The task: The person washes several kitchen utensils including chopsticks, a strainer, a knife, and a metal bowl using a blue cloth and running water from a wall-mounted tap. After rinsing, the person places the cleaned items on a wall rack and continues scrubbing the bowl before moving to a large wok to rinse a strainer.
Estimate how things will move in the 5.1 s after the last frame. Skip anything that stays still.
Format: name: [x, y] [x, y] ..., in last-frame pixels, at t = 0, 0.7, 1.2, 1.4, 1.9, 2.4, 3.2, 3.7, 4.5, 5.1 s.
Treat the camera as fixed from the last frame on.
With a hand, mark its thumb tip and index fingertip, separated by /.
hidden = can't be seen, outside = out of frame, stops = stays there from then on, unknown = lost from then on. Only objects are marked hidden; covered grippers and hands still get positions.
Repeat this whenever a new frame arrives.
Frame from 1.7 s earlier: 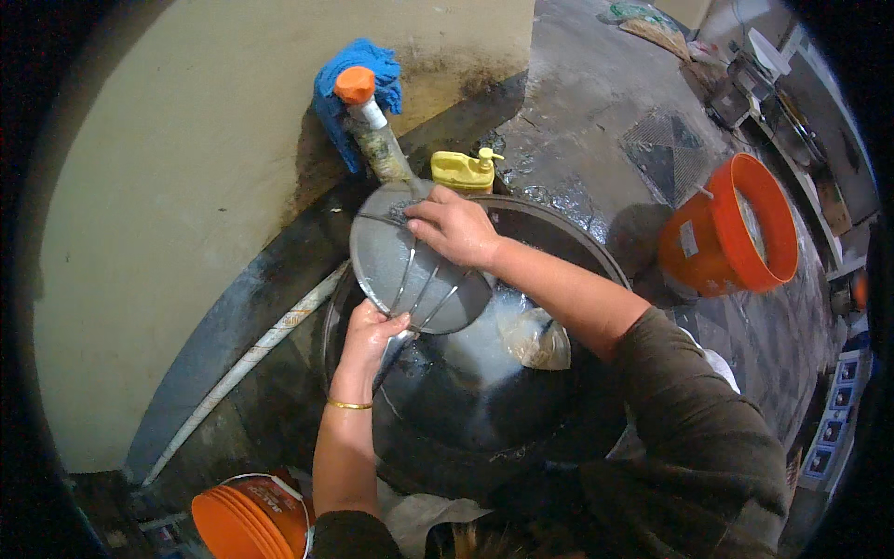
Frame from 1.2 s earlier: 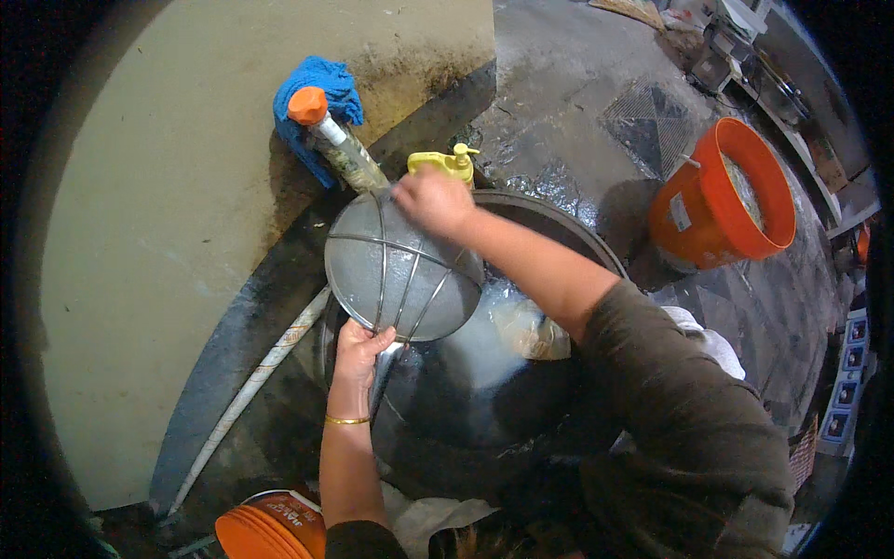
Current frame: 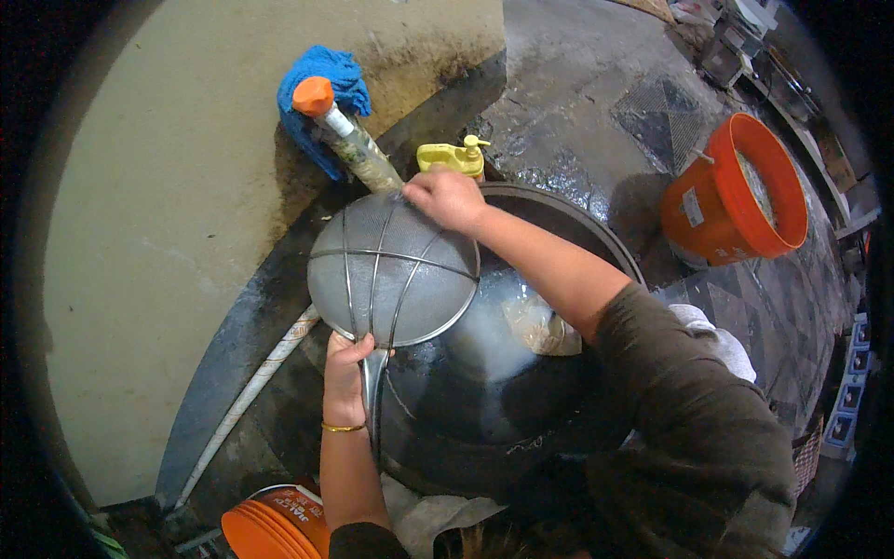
long-handled metal mesh strainer: [391, 279] [368, 276] [365, 272] [366, 275] [382, 270] [415, 254] [429, 218] [413, 215] [430, 213] [447, 218]
steel wool scrubber: [405, 198] [376, 234] [405, 202] [387, 220] [429, 226] [474, 234] [432, 177] [402, 227] [355, 260] [390, 171]
left hand: [374, 335]/[373, 311] [349, 317]/[354, 300] [343, 315]/[346, 298] [348, 316]/[351, 297] [360, 310]/[364, 295] [391, 305]/[373, 297] [439, 293]/[438, 279] [427, 299]/[426, 274] [445, 304]/[450, 284] [457, 310]/[453, 274]
right hand: [404, 190]/[414, 192] [392, 233]/[399, 226] [405, 193]/[413, 191] [395, 212]/[399, 206] [470, 184]/[475, 190] [451, 185]/[440, 190] [437, 182]/[444, 164] [399, 223]/[408, 214] [372, 256]/[376, 244] [388, 196]/[397, 190]

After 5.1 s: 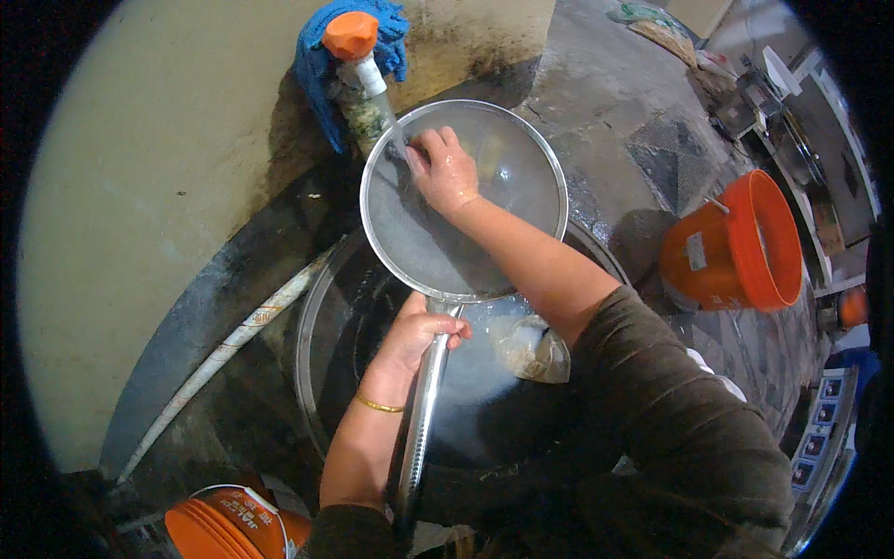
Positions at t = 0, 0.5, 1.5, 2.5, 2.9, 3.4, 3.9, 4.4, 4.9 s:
long-handled metal mesh strainer: [460, 218] [428, 214] [419, 233] [453, 226] [459, 220] [437, 228] [431, 227] [450, 221] [424, 221]
steel wool scrubber: [405, 152] [398, 254] [394, 272] [392, 292] [375, 253] [449, 215] [449, 187] [391, 209] [401, 273]
left hand: [456, 324]/[454, 282] [427, 320]/[416, 267] [414, 334]/[406, 289] [453, 331]/[455, 296] [454, 329]/[449, 280] [436, 330]/[426, 277] [425, 330]/[414, 277] [443, 326]/[432, 279] [420, 325]/[410, 272]
right hand: [397, 180]/[408, 176] [406, 263]/[411, 256] [410, 287]/[414, 274] [393, 273]/[389, 265] [390, 248]/[388, 238] [452, 225]/[461, 217] [454, 194]/[461, 183] [396, 214]/[405, 206] [413, 273]/[416, 266]

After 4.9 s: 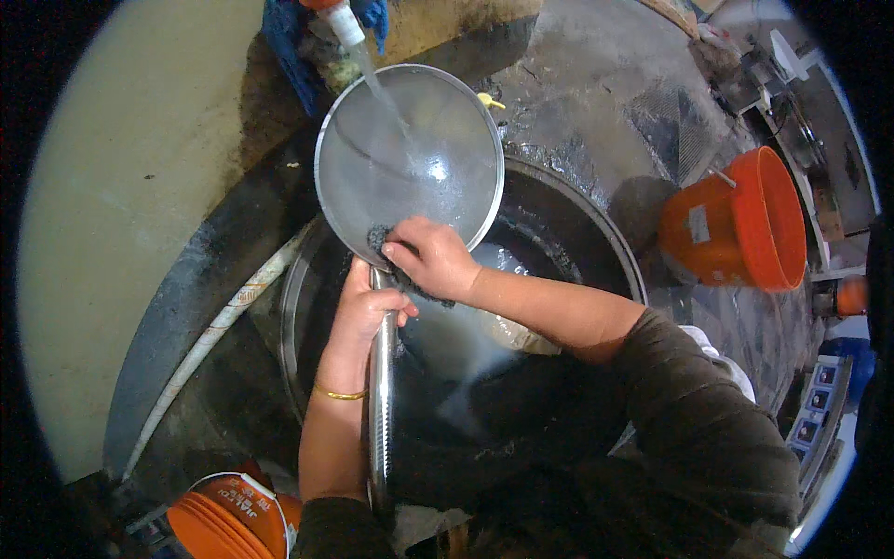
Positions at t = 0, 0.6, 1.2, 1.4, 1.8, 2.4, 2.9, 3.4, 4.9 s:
long-handled metal mesh strainer: [407, 186] [409, 212] [476, 179] [480, 182] [481, 172] [466, 225] [465, 208] [444, 203] [459, 175]
steel wool scrubber: [383, 243] [475, 207] [581, 413] [564, 409] [630, 403] [631, 438] [625, 420] [623, 413] hidden
left hand: [404, 300]/[393, 242] [405, 312]/[394, 259] [527, 255]/[509, 223] [502, 244]/[522, 229] [432, 228]/[417, 215] [534, 179]/[506, 121] [421, 181]/[409, 141] [407, 166]/[392, 144] [364, 154]/[336, 141]
right hand: [396, 243]/[400, 236] [471, 205]/[482, 200] [520, 389]/[516, 368] [577, 391]/[570, 357] [646, 376]/[620, 339] [632, 410]/[609, 377] [632, 390]/[610, 355] [626, 386]/[606, 342] [629, 304]/[630, 269]

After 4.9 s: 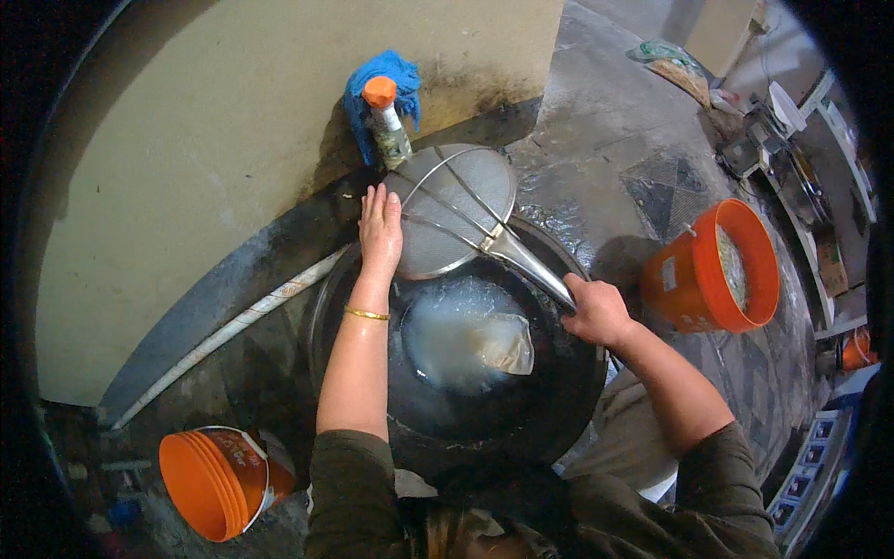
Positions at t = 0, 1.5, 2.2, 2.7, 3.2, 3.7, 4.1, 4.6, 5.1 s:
long-handled metal mesh strainer: [454, 217] [346, 304] [299, 298] [396, 279] [376, 273] [369, 263] [371, 270] [386, 267] [373, 268]
steel wool scrubber: hidden [450, 439] [421, 137] [406, 141] [380, 164] [370, 272] [363, 301] [373, 277] [387, 229]
left hand: [397, 196]/[380, 185] [369, 297]/[378, 294] [329, 327]/[328, 322] [418, 326]/[420, 320] [411, 324]/[410, 309] [417, 333]/[418, 308] [414, 341]/[416, 322] [413, 340]/[416, 322] [404, 337]/[407, 323]
right hand: [570, 318]/[571, 291] [440, 416]/[451, 385] [405, 99]/[424, 77] [371, 103]/[382, 83] [385, 137]/[399, 127] [381, 268]/[393, 259] [375, 288]/[385, 278] [387, 273]/[398, 263] [397, 245]/[411, 247]

